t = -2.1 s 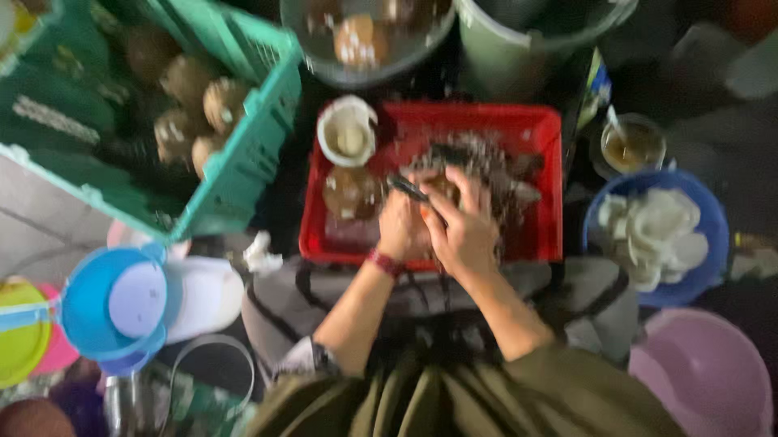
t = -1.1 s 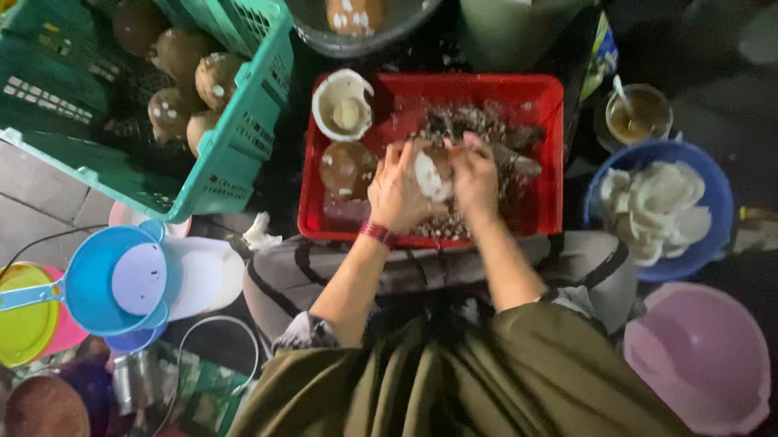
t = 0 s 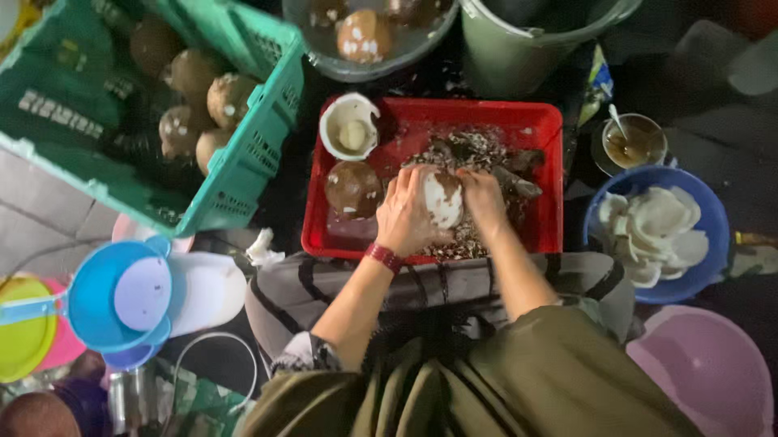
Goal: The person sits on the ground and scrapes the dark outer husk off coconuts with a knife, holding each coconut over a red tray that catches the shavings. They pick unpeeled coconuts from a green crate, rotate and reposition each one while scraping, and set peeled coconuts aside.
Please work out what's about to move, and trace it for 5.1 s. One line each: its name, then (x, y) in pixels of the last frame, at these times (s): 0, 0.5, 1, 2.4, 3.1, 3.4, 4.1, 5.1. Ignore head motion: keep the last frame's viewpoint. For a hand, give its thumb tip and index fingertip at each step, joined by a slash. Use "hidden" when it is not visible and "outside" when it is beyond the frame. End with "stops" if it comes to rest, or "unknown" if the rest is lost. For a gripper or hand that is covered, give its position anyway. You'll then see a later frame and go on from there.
partly peeled brown and white coconut: (438, 200) (437, 195) (433, 195) (440, 194) (433, 192) (428, 195) (435, 184) (439, 190)
small dark scraping knife: hidden (470, 150) (409, 185) (466, 152) (412, 187) (426, 177) (458, 155) (459, 149)
left hand: (445, 235)/(432, 171) (452, 223)/(438, 169) (448, 198)/(436, 153) (439, 218)/(442, 172) (447, 212)/(430, 163) (440, 228)/(419, 164) (447, 219)/(430, 161) (453, 223)/(428, 157)
right hand: (455, 175)/(446, 172) (468, 165)/(455, 164) (443, 191)/(442, 184) (464, 169)/(450, 169) (444, 186)/(446, 172) (448, 179)/(444, 168) (461, 178)/(451, 175) (460, 166)/(453, 168)

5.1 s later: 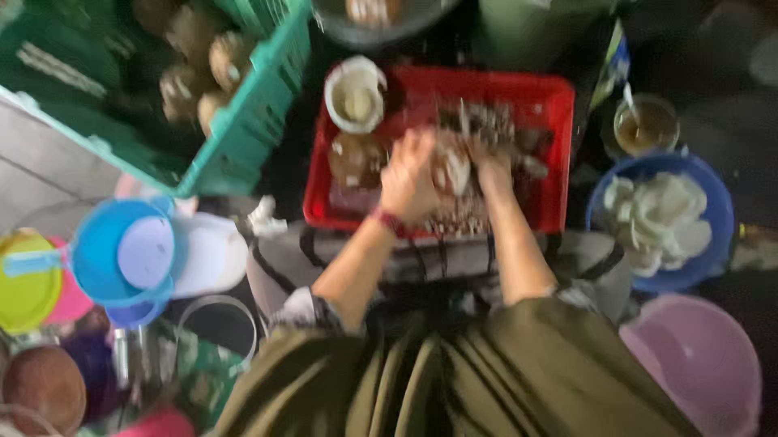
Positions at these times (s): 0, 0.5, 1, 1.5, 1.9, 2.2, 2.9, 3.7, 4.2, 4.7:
small dark scraping knife: (466, 126) (468, 127) (423, 151) (466, 143) (465, 139) (464, 136) (462, 129) (437, 137) (468, 119) (459, 138)
left hand: (455, 201)/(434, 132) (448, 197)/(435, 138) (449, 179)/(441, 127) (452, 205)/(435, 141) (451, 193)/(441, 137) (448, 189)/(427, 140) (451, 195)/(436, 131) (449, 178)/(436, 136) (451, 200)/(446, 140) (450, 204)/(444, 141)
right hand: (465, 144)/(459, 146) (466, 147)/(458, 140) (448, 163)/(449, 159) (459, 156)/(453, 162) (453, 147)/(446, 143) (450, 153)/(448, 145) (473, 146)/(463, 148) (451, 152)/(453, 134) (471, 143)/(460, 148) (460, 147)/(460, 142)

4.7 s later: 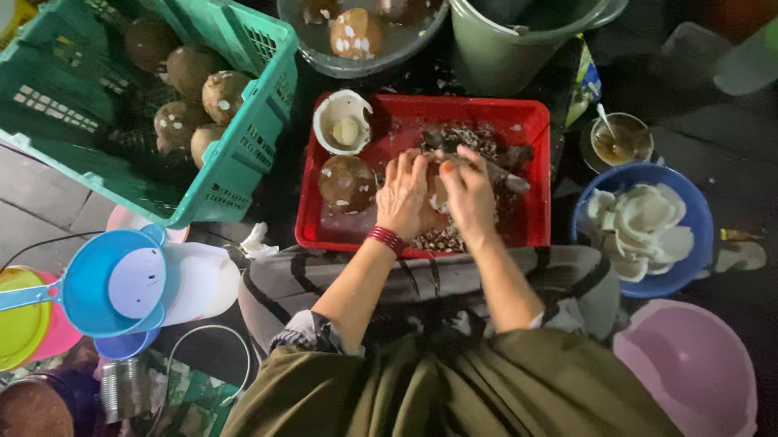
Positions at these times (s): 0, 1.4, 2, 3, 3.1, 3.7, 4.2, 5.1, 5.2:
small dark scraping knife: (445, 158) (446, 150) (451, 148) (442, 157) (454, 146) (409, 177) (446, 143) stops
left hand: (440, 221)/(430, 161) (432, 220)/(416, 160) (417, 205)/(433, 163) (443, 198)/(422, 155) (447, 221)/(424, 162) (442, 191)/(428, 151) (444, 218)/(431, 161) stops

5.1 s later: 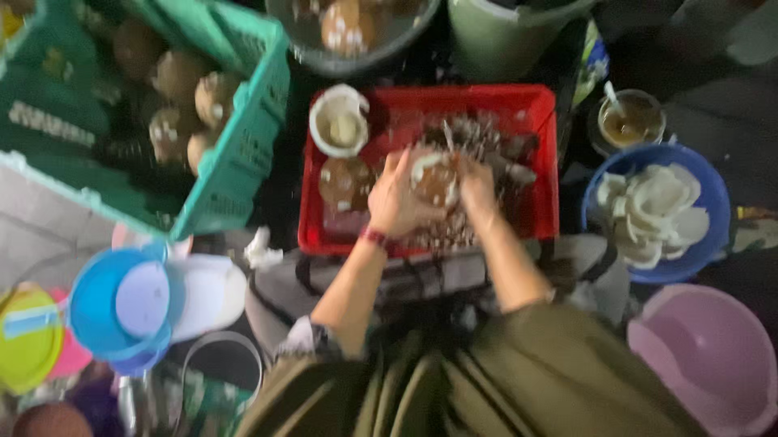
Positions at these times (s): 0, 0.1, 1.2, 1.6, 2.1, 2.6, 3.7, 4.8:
small dark scraping knife: (450, 140) (450, 139) (452, 134) (441, 141) (474, 139) (461, 132) hidden (462, 142)
left hand: (443, 213)/(428, 152) (445, 214)/(430, 150) (441, 214)/(422, 157) (441, 221)/(430, 159) (433, 217)/(408, 151) (436, 213)/(419, 150) (439, 204)/(418, 147) (437, 212)/(422, 153)
right hand: (454, 161)/(444, 161) (450, 167)/(445, 162) (447, 160)/(441, 155) (448, 167)/(446, 161) (470, 151)/(460, 154) (461, 154)/(453, 152) (443, 166)/(445, 156) (465, 154)/(452, 156)

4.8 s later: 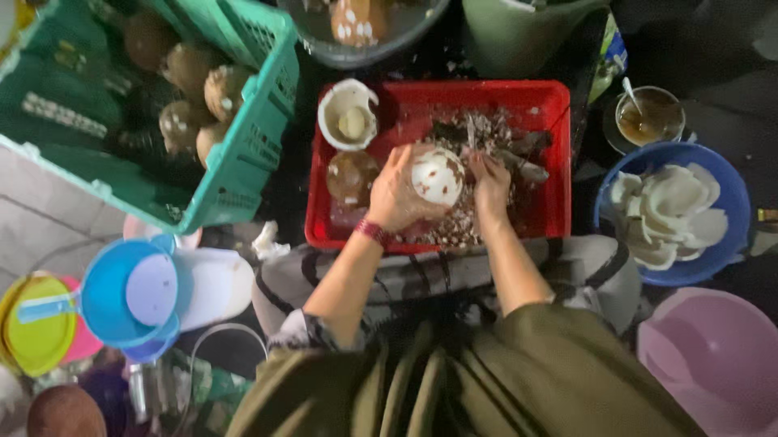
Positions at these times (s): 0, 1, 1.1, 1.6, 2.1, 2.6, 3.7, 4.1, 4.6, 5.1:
partly peeled brown and white coconut: (435, 176) (440, 174) (443, 174) (440, 174) (444, 170) (459, 175) (441, 173) (448, 173) (436, 177) (433, 176)
small dark scraping knife: (472, 137) (460, 136) (455, 137) (458, 140) (474, 127) (491, 112) (469, 119) (462, 121) (469, 127) (476, 132)
left hand: (445, 208)/(430, 149) (448, 204)/(435, 151) (449, 210)/(433, 142) (450, 205)/(421, 143) (455, 185)/(441, 137) (453, 216)/(456, 149) (449, 205)/(440, 145) (453, 209)/(443, 145) (455, 199)/(430, 133) (438, 214)/(424, 142)
right hand: (474, 150)/(461, 152) (460, 154)/(463, 158) (459, 154)/(461, 159) (457, 149)/(462, 154) (454, 163)/(453, 151) (483, 148)/(477, 138) (463, 164)/(456, 164) (456, 152)/(455, 145) (447, 163)/(448, 151) (480, 150)/(466, 149)

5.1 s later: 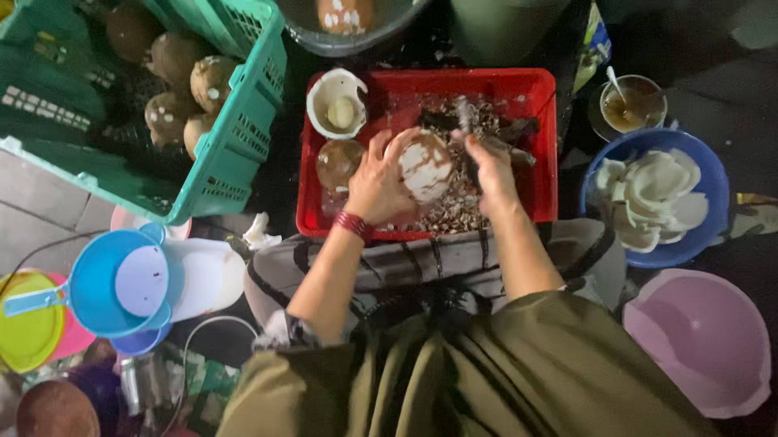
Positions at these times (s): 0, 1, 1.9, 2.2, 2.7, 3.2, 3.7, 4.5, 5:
small dark scraping knife: (464, 121) (441, 137) (448, 121) (450, 116) (464, 129) (459, 129) (454, 128) (458, 117) hidden
left hand: (429, 204)/(414, 132) (435, 197)/(421, 139) (432, 202)/(432, 139) (427, 202)/(419, 146) (431, 209)/(418, 142) (446, 190)/(419, 133) (446, 195)/(417, 132) (438, 194)/(382, 150) (437, 203)/(405, 133)
right hand: (469, 139)/(455, 139) (444, 161)/(441, 154) (449, 145)/(444, 148) (456, 145)/(451, 149) (465, 143)/(460, 142) (443, 159)/(443, 144) (460, 147)/(465, 151) (469, 139)/(461, 140) (448, 152)/(448, 159)

